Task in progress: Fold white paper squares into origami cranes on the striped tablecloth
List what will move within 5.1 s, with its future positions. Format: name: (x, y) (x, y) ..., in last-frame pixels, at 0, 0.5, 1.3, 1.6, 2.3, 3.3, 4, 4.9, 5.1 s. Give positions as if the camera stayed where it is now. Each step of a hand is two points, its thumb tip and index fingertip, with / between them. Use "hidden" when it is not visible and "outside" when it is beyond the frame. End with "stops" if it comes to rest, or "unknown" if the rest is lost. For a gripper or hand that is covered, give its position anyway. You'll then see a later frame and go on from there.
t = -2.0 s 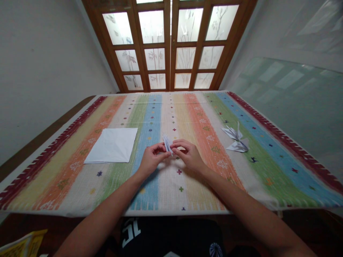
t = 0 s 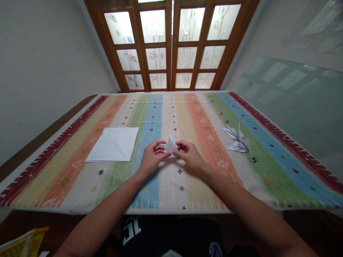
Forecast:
white origami crane: (170, 146) (172, 150) (174, 156) (173, 152) (173, 152) (173, 154) (172, 149) stops
left hand: (173, 153)/(166, 144) (176, 161)/(172, 151) (175, 162)/(174, 162) (176, 162)/(174, 154) (176, 163)/(174, 154) (176, 162)/(174, 155) (174, 158)/(170, 154) (169, 148)/(168, 155) (165, 146)/(164, 154)
right hand: (171, 153)/(170, 148) (171, 152)/(171, 153) (171, 152)/(174, 157) (177, 145)/(175, 138) (178, 146)/(178, 146) (177, 148)/(180, 146) (178, 144)/(184, 143) (174, 150)/(176, 149) (177, 148)/(177, 143)

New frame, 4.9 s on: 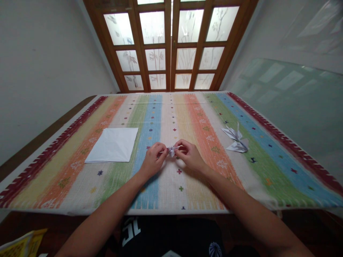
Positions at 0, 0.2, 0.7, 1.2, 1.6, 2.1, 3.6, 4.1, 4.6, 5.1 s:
white origami crane: (171, 151) (171, 150) (167, 150) (169, 148) (170, 148) (169, 149) (171, 144) (172, 142) (171, 152) (170, 153)
left hand: (168, 149)/(168, 155) (164, 147)/(163, 154) (165, 149)/(159, 140) (165, 145)/(161, 147) (168, 149)/(163, 145) (167, 149)/(161, 144) (161, 143)/(157, 142) (157, 140)/(157, 137) (165, 146)/(166, 147) (169, 150)/(161, 152)
right hand: (173, 150)/(175, 150) (176, 148)/(176, 143) (172, 151)/(174, 149) (173, 149)/(174, 146) (174, 149)/(174, 142) (175, 149)/(174, 141) (181, 144)/(180, 139) (186, 140)/(184, 137) (175, 149)/(175, 147) (173, 152)/(179, 150)

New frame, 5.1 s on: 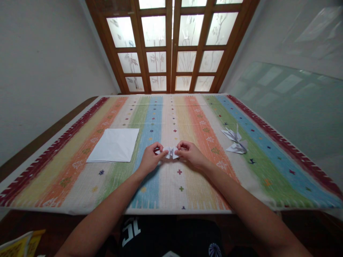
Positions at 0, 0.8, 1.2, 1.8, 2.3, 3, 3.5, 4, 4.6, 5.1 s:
white origami crane: (170, 153) (171, 151) (172, 150) (173, 150) (173, 147) (219, 133) (221, 132) stops
white paper square: (115, 145) (115, 145) (115, 145) (115, 145) (115, 145) (115, 145) (118, 144) (166, 142) (173, 142) (173, 142)
left hand: (169, 151)/(162, 153) (164, 143)/(161, 149) (166, 147)/(163, 146) (167, 151)/(164, 145) (164, 146)/(163, 141) (151, 146)/(155, 141) (136, 147)/(140, 140) (165, 162)/(175, 156) (163, 156)/(165, 143) (158, 147)/(156, 139)
right hand: (174, 152)/(179, 151) (178, 149)/(178, 143) (179, 148)/(179, 142) (182, 147)/(179, 140) (183, 144)/(182, 137) (229, 132)/(224, 130) (225, 128)/(224, 123) (193, 152)/(181, 142) (190, 145)/(188, 147) (191, 142)/(194, 147)

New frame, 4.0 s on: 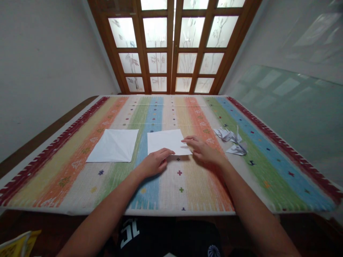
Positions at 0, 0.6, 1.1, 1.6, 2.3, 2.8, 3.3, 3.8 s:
white paper square: (167, 142) (174, 143) (174, 142) (172, 139) (168, 149) stops
left hand: (165, 162)/(176, 156) (163, 156)/(166, 143) (158, 148)/(156, 140) (155, 143)/(150, 132) (167, 160)/(169, 155) (169, 158)/(167, 157) (166, 156)/(168, 154) (164, 157)/(166, 159)
right hand: (193, 153)/(181, 143) (190, 146)/(188, 148) (191, 143)/(194, 148) (188, 146)/(193, 126) (183, 167)/(177, 157) (179, 170)/(173, 157) (179, 153)/(175, 142) (179, 154)/(175, 141)

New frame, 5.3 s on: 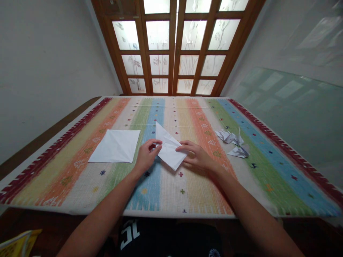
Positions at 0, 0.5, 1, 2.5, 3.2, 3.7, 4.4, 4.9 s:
white paper square: (170, 149) (174, 150) (171, 145) (174, 152) (178, 157) stops
left hand: (161, 146)/(162, 144) (172, 159)/(169, 147) (164, 150)/(165, 144) (170, 157)/(170, 150) (174, 163)/(177, 150) (175, 164)/(179, 149) (173, 163)/(174, 157) (175, 165)/(178, 162)
right hand: (181, 158)/(176, 152) (183, 148)/(182, 153) (181, 156)/(177, 153) (178, 158)/(175, 146) (178, 152)/(176, 152) (178, 153)/(176, 152) (183, 155)/(175, 155) (179, 157)/(177, 153)

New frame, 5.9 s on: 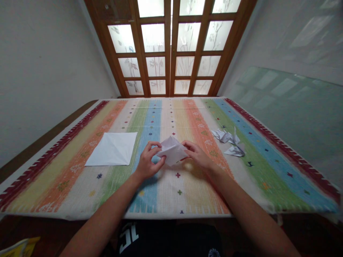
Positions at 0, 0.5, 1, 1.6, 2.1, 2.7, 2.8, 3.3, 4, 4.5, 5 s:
white paper square: (172, 151) (172, 149) (172, 150) (166, 156) (168, 155) (170, 157) (170, 157) (169, 158) (170, 158) (170, 159) (170, 161)
left hand: (163, 156)/(162, 156) (165, 152)/(163, 149) (166, 156)/(162, 151) (156, 157)/(164, 153) (168, 161)/(169, 157) (165, 159)/(166, 162) (165, 159)/(166, 161) (164, 159)/(167, 148) (164, 159)/(167, 155) (165, 161)/(168, 157) (164, 162)/(166, 159)
right hand: (179, 152)/(180, 152) (175, 153)/(177, 145) (175, 155)/(176, 142) (175, 162)/(170, 160) (173, 158)/(172, 160) (174, 156)/(173, 152) (175, 156)/(173, 153) (176, 154)/(171, 153) (175, 156)/(173, 153) (174, 158)/(172, 145) (175, 161)/(170, 151)

